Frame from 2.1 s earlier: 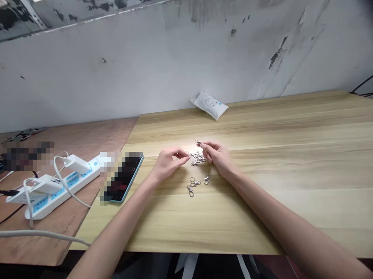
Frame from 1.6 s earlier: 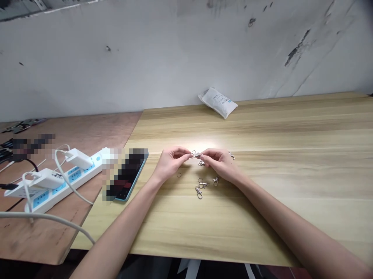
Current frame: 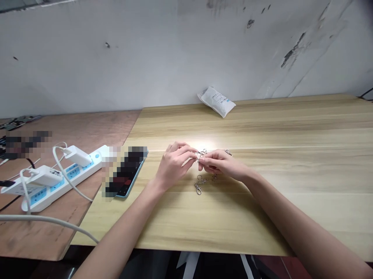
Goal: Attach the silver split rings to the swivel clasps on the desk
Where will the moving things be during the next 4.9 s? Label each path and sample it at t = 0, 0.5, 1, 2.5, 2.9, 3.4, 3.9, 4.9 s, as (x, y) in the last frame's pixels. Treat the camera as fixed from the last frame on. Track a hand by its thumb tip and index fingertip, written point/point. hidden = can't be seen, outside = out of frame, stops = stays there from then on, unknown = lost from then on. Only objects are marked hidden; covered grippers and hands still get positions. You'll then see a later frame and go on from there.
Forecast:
silver swivel clasp: (199, 157) (210, 151) (210, 151) (210, 151) hidden hidden hidden hidden
silver swivel clasp: (214, 177) (214, 177) (214, 175) hidden (194, 153) (195, 154) (199, 158) (194, 157)
silver split ring: (200, 177) (200, 176) (200, 170) (182, 146) (191, 152) (193, 155) (196, 160) (193, 156)
left hand: (196, 157)/(198, 159) (201, 178)/(203, 178) (200, 171)/(203, 172) (184, 147)/(181, 147) (191, 154)/(189, 152) (194, 157)/(193, 156) (196, 162)/(197, 163) (193, 156)/(191, 156)
right hand: (202, 158)/(202, 171) (211, 145)/(211, 149) (220, 178)/(224, 189) (199, 166)/(201, 172) (198, 151)/(194, 153) (199, 153)/(194, 152) (203, 159)/(199, 154) (193, 161)/(190, 162)

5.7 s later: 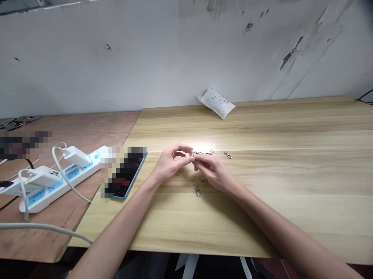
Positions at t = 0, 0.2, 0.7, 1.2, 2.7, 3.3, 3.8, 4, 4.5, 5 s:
silver swivel clasp: (202, 184) (202, 184) (202, 184) (202, 184) (200, 181) (197, 164) (197, 156) (196, 157) (195, 155) (199, 153)
silver split ring: (184, 156) (184, 156) (184, 156) (184, 156) hidden (188, 155) (190, 156) (191, 158) (192, 156) (193, 155)
left hand: (194, 158)/(193, 154) (194, 159)/(194, 158) (192, 158)/(194, 161) (189, 154)/(191, 155) (189, 160)/(191, 157) (186, 156)/(191, 155) (190, 157)/(192, 156) (191, 159)/(193, 158) (192, 160)/(192, 162) (191, 157)/(192, 158)
right hand: (197, 163)/(195, 170) (195, 163)/(198, 173) (201, 161)/(204, 172) (200, 160)/(197, 169) (210, 184)/(208, 183) (201, 166)/(199, 171) (198, 157)/(199, 158) (198, 155)/(198, 158) (195, 155)/(197, 160) (202, 150)/(203, 155)

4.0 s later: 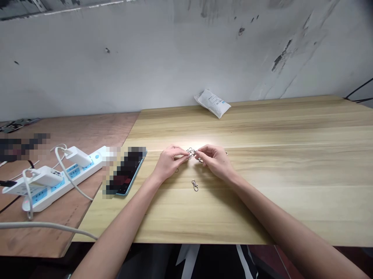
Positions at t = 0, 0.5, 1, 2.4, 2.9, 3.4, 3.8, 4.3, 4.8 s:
silver split ring: (189, 156) (189, 154) (191, 153) (192, 150) (192, 150) (192, 149) (188, 150) (189, 153) (189, 153)

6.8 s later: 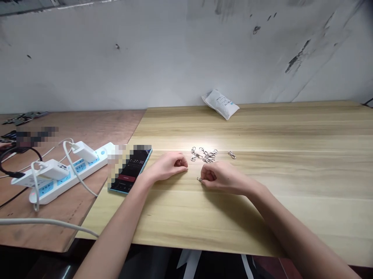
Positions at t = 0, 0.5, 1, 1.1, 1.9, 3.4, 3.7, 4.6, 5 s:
silver swivel clasp: (200, 180) (200, 170) (201, 167) (201, 165) (199, 160) (201, 157) (201, 157) (195, 154) (198, 156)
silver split ring: (186, 168) (195, 165) (197, 162) (197, 159) (195, 158) hidden hidden (194, 154) (195, 154)
left hand: (188, 168)/(187, 169) (194, 167)/(197, 167) (196, 161)/(200, 163) (196, 160)/(200, 162) (193, 157)/(197, 158) (197, 161)/(197, 162) (199, 161)/(199, 162) (196, 156)/(196, 157) (193, 155)/(195, 157)
right hand: (208, 182)/(208, 184) (207, 171)/(203, 172) (207, 169)/(203, 171) (207, 167)/(204, 169) (205, 162)/(199, 163) (205, 158)/(204, 160) (204, 158)/(200, 154) (199, 158)/(194, 159) (203, 154)/(199, 162)

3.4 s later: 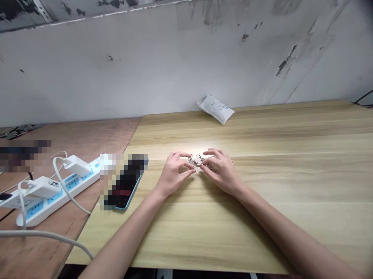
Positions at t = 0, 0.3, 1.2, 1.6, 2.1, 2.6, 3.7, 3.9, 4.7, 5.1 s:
silver swivel clasp: (199, 165) (199, 166) (192, 164) (195, 165) (193, 164) (193, 165) (192, 171) (191, 177) (197, 184) (197, 184)
silver split ring: hidden hidden (191, 163) (192, 164) hidden hidden hidden hidden (192, 178) (192, 178)
left hand: (195, 170)/(194, 171) (197, 170)/(197, 171) (193, 166)/(193, 166) (190, 165)/(192, 166) (191, 163)/(194, 165) (190, 166)/(193, 166) (190, 170)/(193, 172) (187, 173)/(190, 175) (190, 159)/(191, 161) (188, 162)/(192, 161)
right hand: (203, 166)/(202, 168) (202, 167)/(197, 163) (197, 168)/(191, 169) (200, 163)/(197, 172) (197, 165)/(196, 170) (196, 167)/(194, 168) (199, 176)/(191, 177) (197, 181)/(190, 182) (208, 184)/(201, 183) (206, 169)/(201, 166)

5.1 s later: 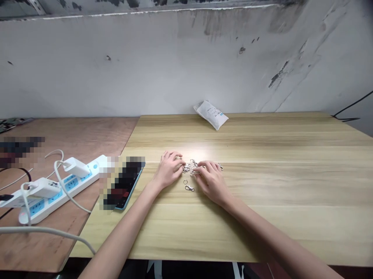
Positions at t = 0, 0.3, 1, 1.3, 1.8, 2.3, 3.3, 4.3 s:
right hand: (198, 174)/(194, 171) (191, 166)/(185, 162) (185, 167)/(184, 165) (185, 167)/(183, 166) (188, 164)/(186, 164) (194, 160)/(195, 166) (190, 161)/(194, 171) (188, 169)/(187, 164)

